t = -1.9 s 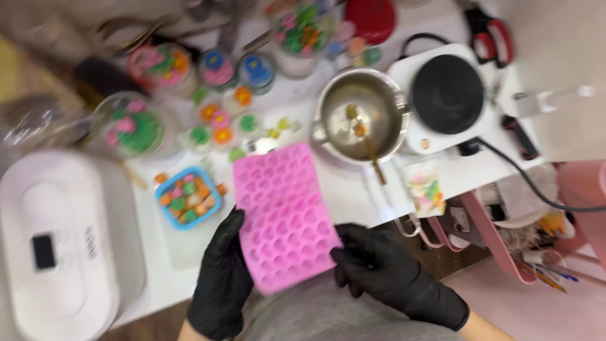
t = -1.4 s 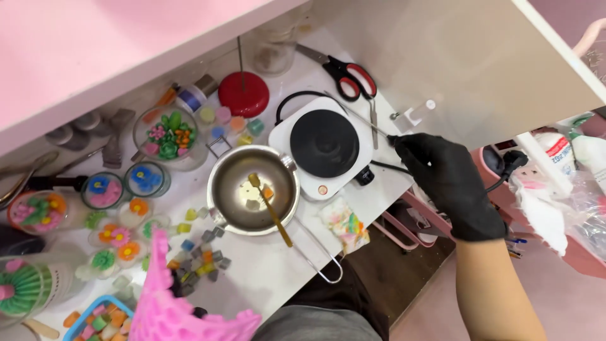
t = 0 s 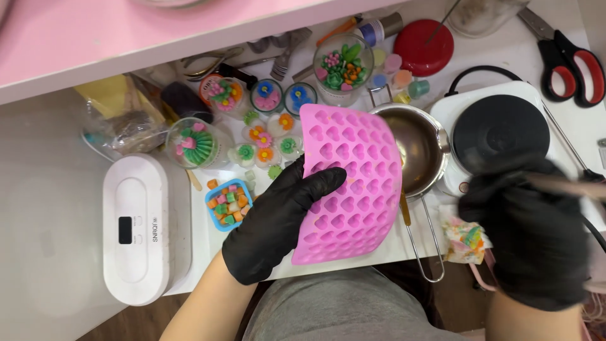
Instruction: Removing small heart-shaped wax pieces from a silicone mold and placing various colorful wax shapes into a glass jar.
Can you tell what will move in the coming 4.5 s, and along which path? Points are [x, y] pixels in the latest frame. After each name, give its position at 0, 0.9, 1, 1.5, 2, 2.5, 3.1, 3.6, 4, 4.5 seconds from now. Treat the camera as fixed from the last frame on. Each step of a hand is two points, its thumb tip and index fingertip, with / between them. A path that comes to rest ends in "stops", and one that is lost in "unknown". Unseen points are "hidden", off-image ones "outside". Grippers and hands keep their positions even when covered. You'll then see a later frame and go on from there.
pink silicone heart mold: [350, 185] [362, 202] [360, 205] [363, 202] [359, 200] [360, 201] [341, 200] [338, 194] [341, 175] [345, 180]
metal tweezers: [559, 186] [445, 205] [443, 207] [456, 200] [443, 189] [450, 180] [446, 175] [477, 195] [466, 211] [488, 232]
left hand: [338, 172]/[350, 154] [328, 193]/[352, 158] [330, 189]/[352, 155] [336, 190]/[353, 162] [350, 177]/[361, 171] [347, 183]/[359, 176] [322, 165]/[349, 164] [318, 170]/[334, 159] [333, 192]/[330, 163] [348, 195]/[340, 159]
right hand: [509, 193]/[494, 181] [403, 205]/[410, 179] [398, 204]/[414, 180] [403, 192]/[417, 176] [401, 191]/[411, 177] [413, 182]/[429, 172] [428, 172]/[435, 156] [445, 196]/[462, 179] [449, 211]/[460, 200] [453, 213]/[469, 204]

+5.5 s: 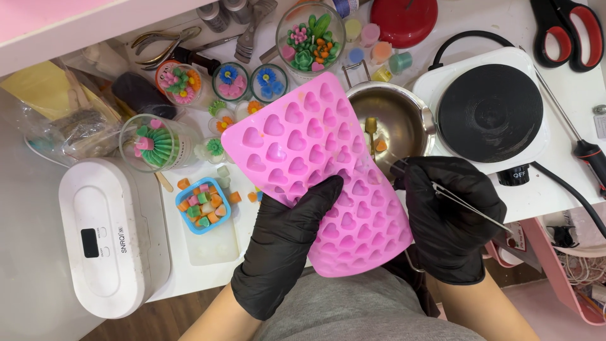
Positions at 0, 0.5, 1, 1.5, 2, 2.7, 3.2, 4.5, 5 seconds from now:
metal tweezers: [449, 195] [447, 216] [435, 216] [440, 211] [449, 195] [439, 204] [440, 189] [435, 172] [437, 181]
left hand: [338, 187]/[324, 146] [335, 187]/[319, 146] [331, 188]/[313, 148] [332, 189]/[316, 149] [327, 189]/[309, 151] [324, 185]/[309, 149] [333, 193]/[317, 155] [339, 208]/[327, 173] [336, 209]/[326, 170]
right hand: [408, 171]/[416, 164] [394, 187]/[402, 175] [395, 188]/[407, 179] [396, 184]/[408, 175] [400, 178]/[413, 170] [399, 181]/[414, 177] [395, 172]/[405, 162] [418, 178]/[419, 169] [408, 185]/[412, 175]

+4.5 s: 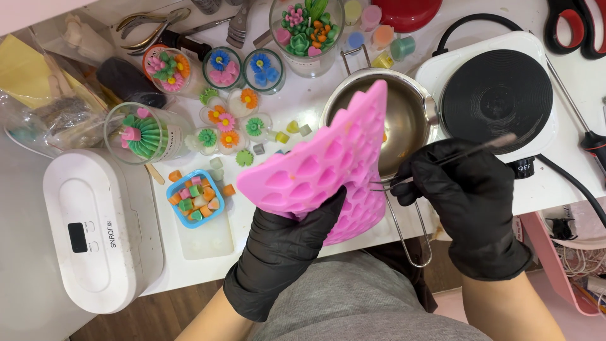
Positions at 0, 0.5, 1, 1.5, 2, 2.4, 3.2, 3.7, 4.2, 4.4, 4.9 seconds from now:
pink silicone heart mold: [331, 170] [327, 168] [317, 169] [324, 173] [321, 175] [325, 175] [329, 180] [330, 184] [329, 184] [335, 186] [344, 190]
metal tweezers: [443, 163] [446, 173] [442, 161] [417, 225] [467, 201] [447, 195] [439, 215] [440, 216] [438, 212] [486, 210] [454, 199]
left hand: [342, 200]/[330, 163] [339, 202]/[329, 161] [327, 195]/[314, 155] [329, 188]/[318, 151] [329, 183]/[317, 149] [329, 183]/[318, 147] [333, 183]/[328, 152] [331, 181]/[327, 153] [335, 185]/[329, 155] [340, 191]/[334, 158] [338, 198]/[336, 166]
right hand: [425, 169]/[426, 160] [414, 176]/[419, 166] [419, 162]/[431, 149] [386, 210]/[401, 190] [421, 174]/[443, 167] [416, 171]/[426, 165] [407, 201]/[419, 184] [405, 204]/[414, 190] [404, 199]/[411, 184] [441, 185]/[436, 174] [422, 186]/[435, 169]

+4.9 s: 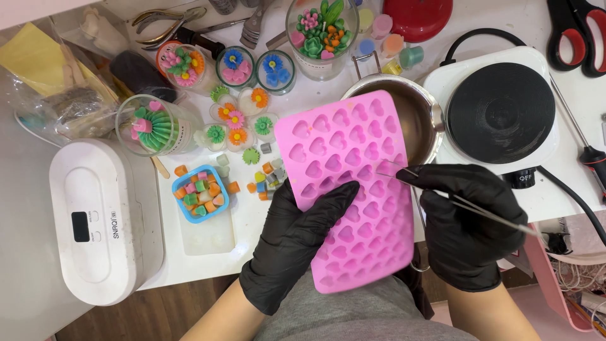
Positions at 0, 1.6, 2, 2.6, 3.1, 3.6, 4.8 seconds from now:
pink silicone heart mold: [352, 189] [427, 165] [474, 87] [421, 107] [429, 79] [419, 74] [345, 71]
metal tweezers: [459, 201] [559, 212] [562, 119] [575, 109] [576, 110] [555, 89] [462, 175]
left hand: [347, 197]/[345, 166] [346, 164]/[346, 130] [360, 143]/[353, 99] [363, 138]/[370, 101] [368, 118]/[313, 23] [360, 86]/[367, 45] [341, 97]/[325, 33]
right hand: [428, 188]/[442, 172] [471, 187]/[464, 153] [491, 106]/[525, 54] [481, 108]/[527, 73] [485, 99]/[533, 70] [505, 81]/[521, 53] [439, 168]/[452, 153]

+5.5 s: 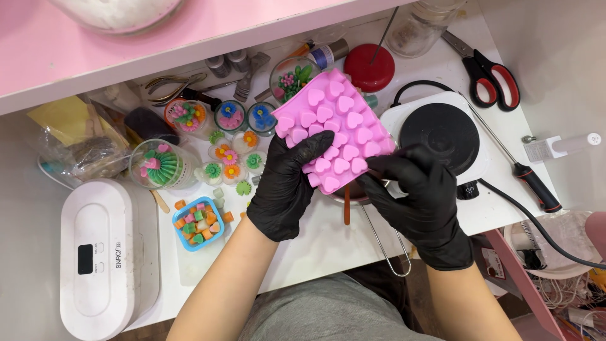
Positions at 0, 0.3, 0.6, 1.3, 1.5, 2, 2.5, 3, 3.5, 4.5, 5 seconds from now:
pink silicone heart mold: [333, 131] [322, 117] [321, 127] [380, 92] [376, 118] [344, 152] [318, 141] [321, 139] [321, 143] [329, 152] [327, 153]
metal tweezers: [398, 177] [394, 180] [410, 164] [466, 111] [453, 117] [433, 142] [402, 178] [380, 180] [397, 172] [402, 168] [396, 179]
left hand: [323, 140]/[316, 106] [317, 139]/[308, 103] [309, 140]/[303, 104] [317, 153]/[296, 119] [296, 141]/[296, 111] [340, 141]/[348, 115] [327, 130]/[314, 107] [334, 123]/[315, 100] [333, 127]/[313, 113] [332, 147]/[329, 127] [331, 143]/[326, 128]
right hand: [366, 177]/[380, 159] [375, 178]/[382, 167] [389, 166]/[376, 167] [427, 107]/[421, 99] [423, 119]/[417, 112] [392, 138]/[390, 130] [382, 178]/[388, 165] [366, 183]/[376, 174] [382, 173]/[401, 166] [404, 170]/[428, 164] [392, 181]/[414, 172]

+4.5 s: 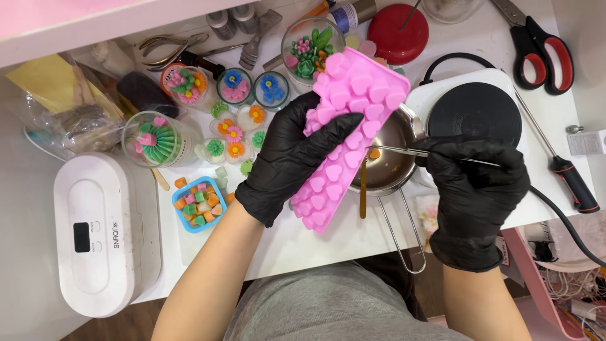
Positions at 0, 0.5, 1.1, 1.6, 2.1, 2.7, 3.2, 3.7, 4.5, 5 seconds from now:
pink silicone heart mold: [348, 133] [345, 134] [339, 141] [335, 159] [319, 168] [321, 182] [328, 196] [328, 196] [335, 207] [338, 181]
metal tweezers: [431, 155] [423, 169] [410, 163] [464, 154] [461, 169] [443, 189] [408, 210] [418, 201] [420, 171] [465, 187]
left hand: [353, 128]/[350, 102] [351, 122]/[346, 102] [340, 111]/[330, 97] [304, 106]/[337, 97] [266, 113]/[336, 108] [294, 180]/[307, 173] [303, 190]/[318, 181] [296, 181]/[323, 167] [303, 186]/[330, 174] [305, 161]/[344, 152]
right hand: [433, 157]/[464, 153] [418, 170]/[447, 163] [409, 170]/[427, 158] [460, 163]/[470, 148] [484, 169]/[484, 174] [424, 179]/[439, 177] [385, 190]/[398, 182] [390, 183]/[406, 175] [395, 163]/[415, 161] [448, 176]/[467, 175]

